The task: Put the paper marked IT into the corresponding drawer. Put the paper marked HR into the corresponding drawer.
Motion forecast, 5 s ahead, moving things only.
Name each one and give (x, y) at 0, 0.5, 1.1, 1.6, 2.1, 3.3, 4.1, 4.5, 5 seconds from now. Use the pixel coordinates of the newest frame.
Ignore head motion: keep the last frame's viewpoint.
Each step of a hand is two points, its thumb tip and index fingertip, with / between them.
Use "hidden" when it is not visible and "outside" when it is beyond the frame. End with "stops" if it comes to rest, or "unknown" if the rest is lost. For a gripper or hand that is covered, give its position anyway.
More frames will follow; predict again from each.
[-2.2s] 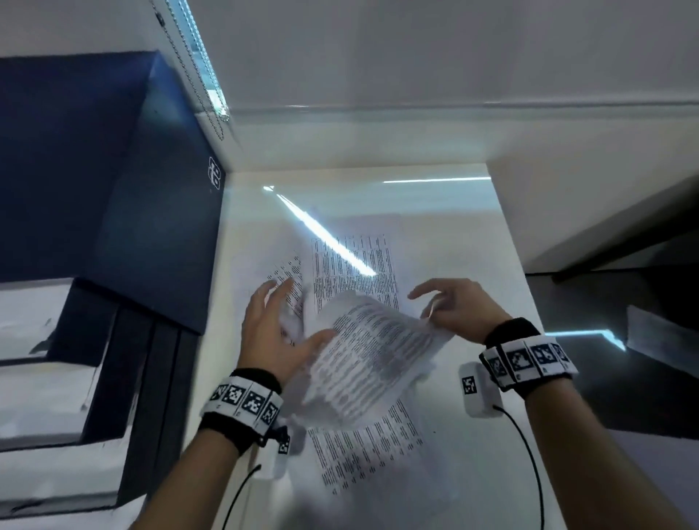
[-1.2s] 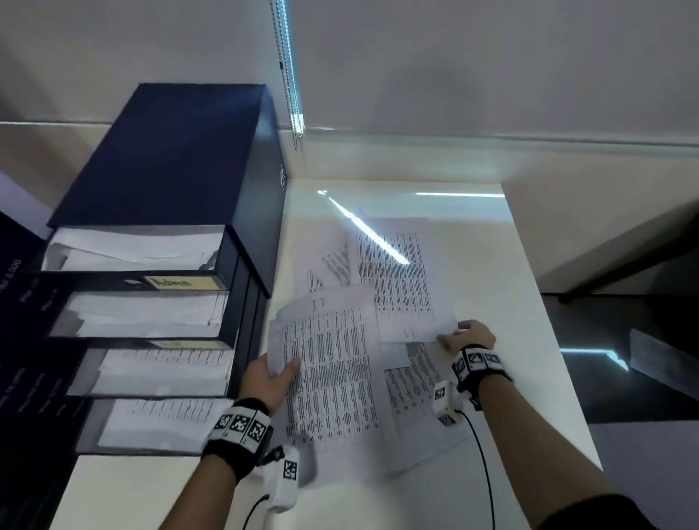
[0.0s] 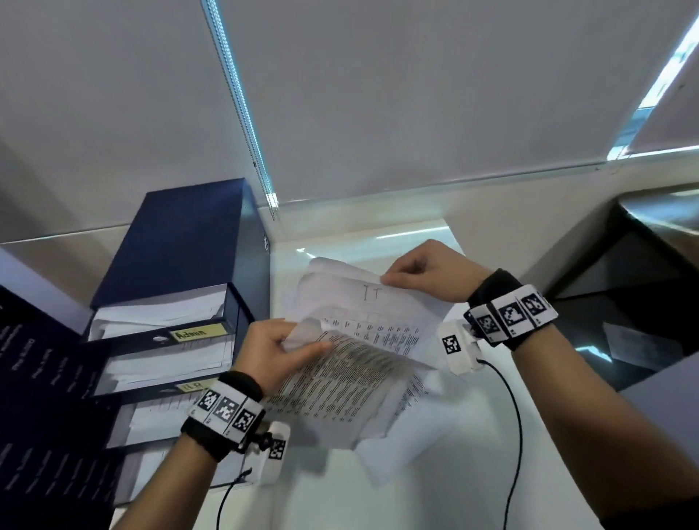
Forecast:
printed papers marked IT: (341, 385) (336, 369) (356, 307) (325, 296) (163, 434) (169, 478) hidden hidden hidden
single printed sheet marked IT: (371, 311) (344, 266) hidden hidden hidden hidden hidden hidden hidden
white sheet with printed table: (326, 303) (326, 303) (326, 303) (326, 303) (326, 303) (326, 303) (326, 303) (350, 309) (377, 307)
left hand: (330, 351)/(324, 344) (305, 337)/(296, 317) (323, 313)/(314, 307) (270, 291)/(267, 283) (81, 461)/(68, 432) (118, 497)/(122, 488) (286, 409)/(294, 401) (326, 363)/(298, 358) (312, 370)/(302, 365)
right hand: (384, 280)/(386, 287) (399, 253)/(415, 290) (379, 318)/(386, 305) (356, 294)/(357, 291) (212, 394)/(223, 332) (210, 508)/(210, 500) (374, 354)/(380, 351) (379, 329)/(411, 310) (422, 317)/(433, 317)

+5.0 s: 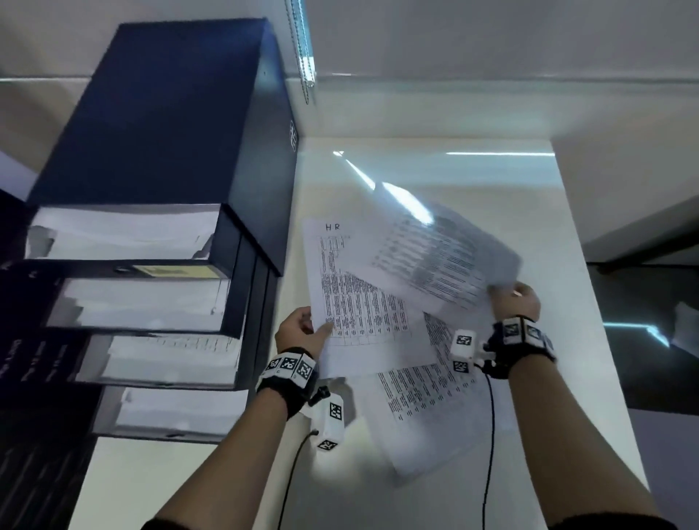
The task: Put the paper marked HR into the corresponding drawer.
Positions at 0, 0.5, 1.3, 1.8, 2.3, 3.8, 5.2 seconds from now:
white sheet with printed table: (431, 260) (457, 363) (301, 377) (139, 506) (149, 511) hidden hidden
printed papers marked HR: (360, 301) (351, 353) (342, 448) (342, 448) (342, 448) (342, 448) (409, 413)
left hand: (331, 323)/(320, 315) (320, 381)/(308, 368) (254, 402)/(267, 368) (59, 490)/(88, 478) (72, 508)/(88, 498) (278, 409)/(276, 399) (347, 356)/(341, 350)
right hand: (488, 285)/(502, 285) (552, 350)/(539, 333) (340, 292)/(341, 282) (166, 499)/(193, 453) (197, 453)/(210, 469) (404, 388)/(417, 386) (486, 395)/(472, 398)

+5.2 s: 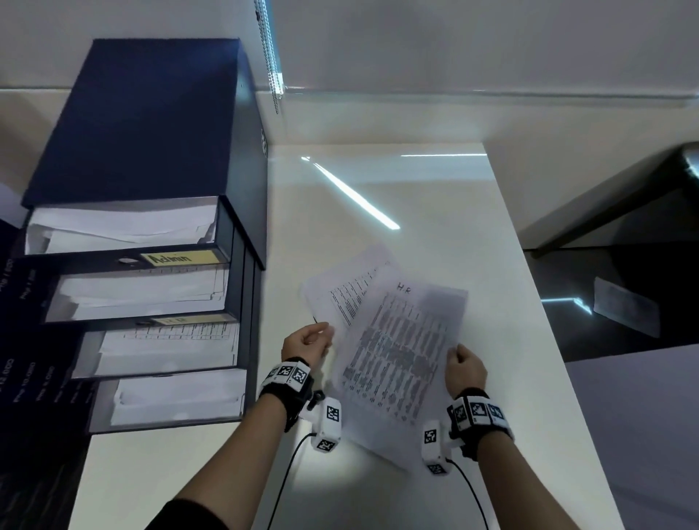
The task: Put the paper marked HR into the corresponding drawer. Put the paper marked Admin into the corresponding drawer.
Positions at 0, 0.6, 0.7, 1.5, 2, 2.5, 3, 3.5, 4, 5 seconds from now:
printed papers marked HR: (395, 358) (384, 348) (380, 333) outside outside (62, 368) (104, 306) (133, 292) hidden hidden
printed papers marked Admin: hidden hidden hidden (394, 310) (394, 310) (394, 310) (394, 310) (394, 310) (383, 330) (360, 318)
left hand: (333, 332)/(326, 329) (341, 330)/(331, 332) (332, 319)/(321, 322) outside outside (83, 363)/(82, 337) (118, 285)/(109, 285) (134, 301)/(116, 312) (340, 280)/(332, 283) (345, 287)/(323, 295)
right hand: (453, 349)/(442, 354) (422, 330)/(424, 322) (430, 309)/(430, 302) (152, 414)/(158, 381) (153, 338)/(158, 313) (196, 319)/(190, 295) (190, 295)/(196, 293) (200, 285)/(198, 280) (418, 362)/(452, 328) (419, 352)/(436, 345)

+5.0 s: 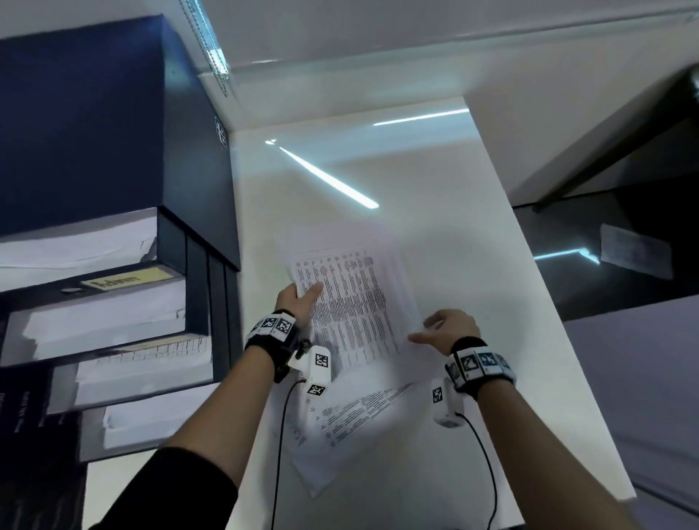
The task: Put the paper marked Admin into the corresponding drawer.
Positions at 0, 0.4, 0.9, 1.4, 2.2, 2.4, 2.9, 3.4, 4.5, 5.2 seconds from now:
printed papers marked Admin: (349, 306) (341, 311) (290, 342) (305, 340) (339, 353) (353, 340) (337, 340) (400, 235) (352, 326) (327, 318)
single printed sheet marked ADMIN: hidden hidden (428, 267) (414, 292) (452, 410) (452, 410) (452, 410) (452, 410) (447, 367) (401, 224)
left hand: (323, 280)/(303, 289) (277, 276)/(277, 282) (243, 293)/(253, 287) (263, 303)/(271, 302) (356, 314)/(352, 307) (350, 291)/(346, 285) (324, 309)/(314, 299) (300, 247)/(291, 198) (305, 271)/(288, 273) (255, 285)/(268, 300)
right hand: (409, 338)/(427, 328) (414, 336)/(428, 341) (483, 280)/(486, 264) (460, 290)/(463, 293) (400, 261)/(383, 252) (428, 244)/(434, 212) (438, 265)/(440, 280) (456, 209)/(437, 208) (452, 311)/(482, 288) (456, 272)/(490, 246)

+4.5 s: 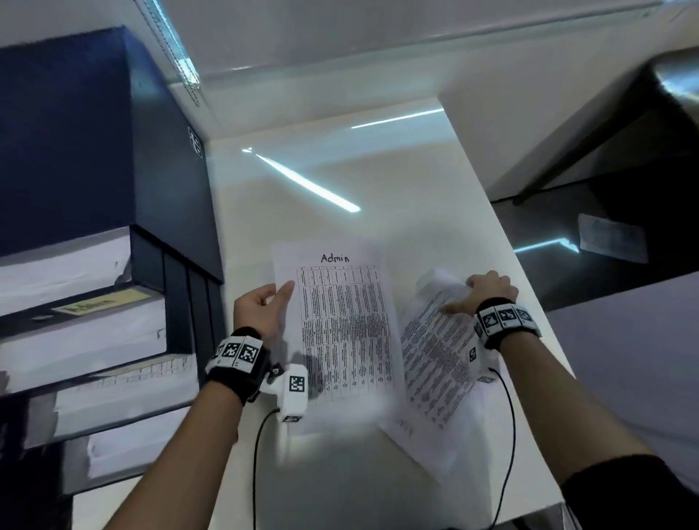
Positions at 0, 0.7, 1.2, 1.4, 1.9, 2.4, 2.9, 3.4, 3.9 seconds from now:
printed papers marked Admin: (341, 331) (310, 334) (321, 336) (322, 318) (330, 207) (336, 255) (284, 266) (37, 409) outside
single printed sheet marked ADMIN: (437, 366) (382, 228) (334, 323) (331, 314) (340, 207) (342, 261) (280, 273) (23, 421) outside
left hand: (288, 281)/(272, 283) (238, 299)/(253, 312) (288, 333)/(269, 322) (276, 319)/(261, 293) (249, 249)/(240, 245) (255, 244)/(259, 236) (190, 266)/(183, 246) outside outside
right hand: (439, 310)/(467, 285) (439, 272)/(470, 245) (348, 384)/(374, 352) (377, 338)/(419, 316) (381, 242)/(389, 215) (375, 295)/(385, 282) (335, 265)/(337, 262) (88, 363)/(115, 271) (48, 380)/(64, 335)

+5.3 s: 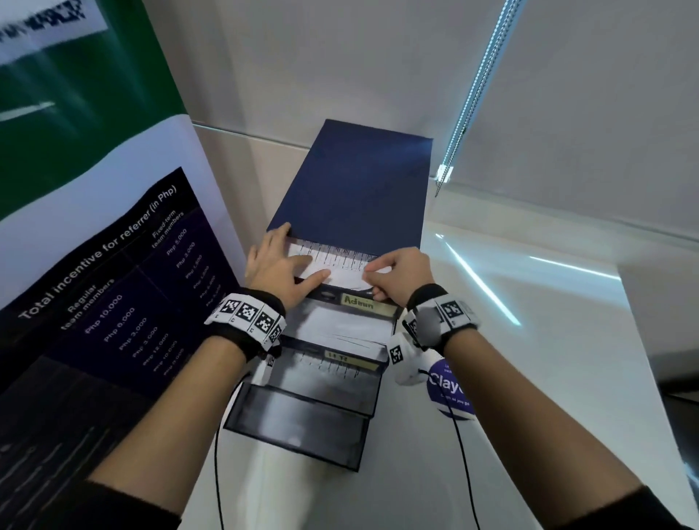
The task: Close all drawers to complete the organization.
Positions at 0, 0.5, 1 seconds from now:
printed papers marked Admin: (339, 266) (322, 265) hidden
single printed sheet marked ADMIN: (339, 266) (322, 265) hidden
blue drawer labeled Admin: (341, 281) (310, 290) (320, 274)
left hand: (327, 269)/(313, 262) (230, 349)/(189, 357) (259, 345)/(252, 383)
right hand: (368, 274)/(370, 273) (344, 312)/(367, 235) (357, 286)/(372, 235)

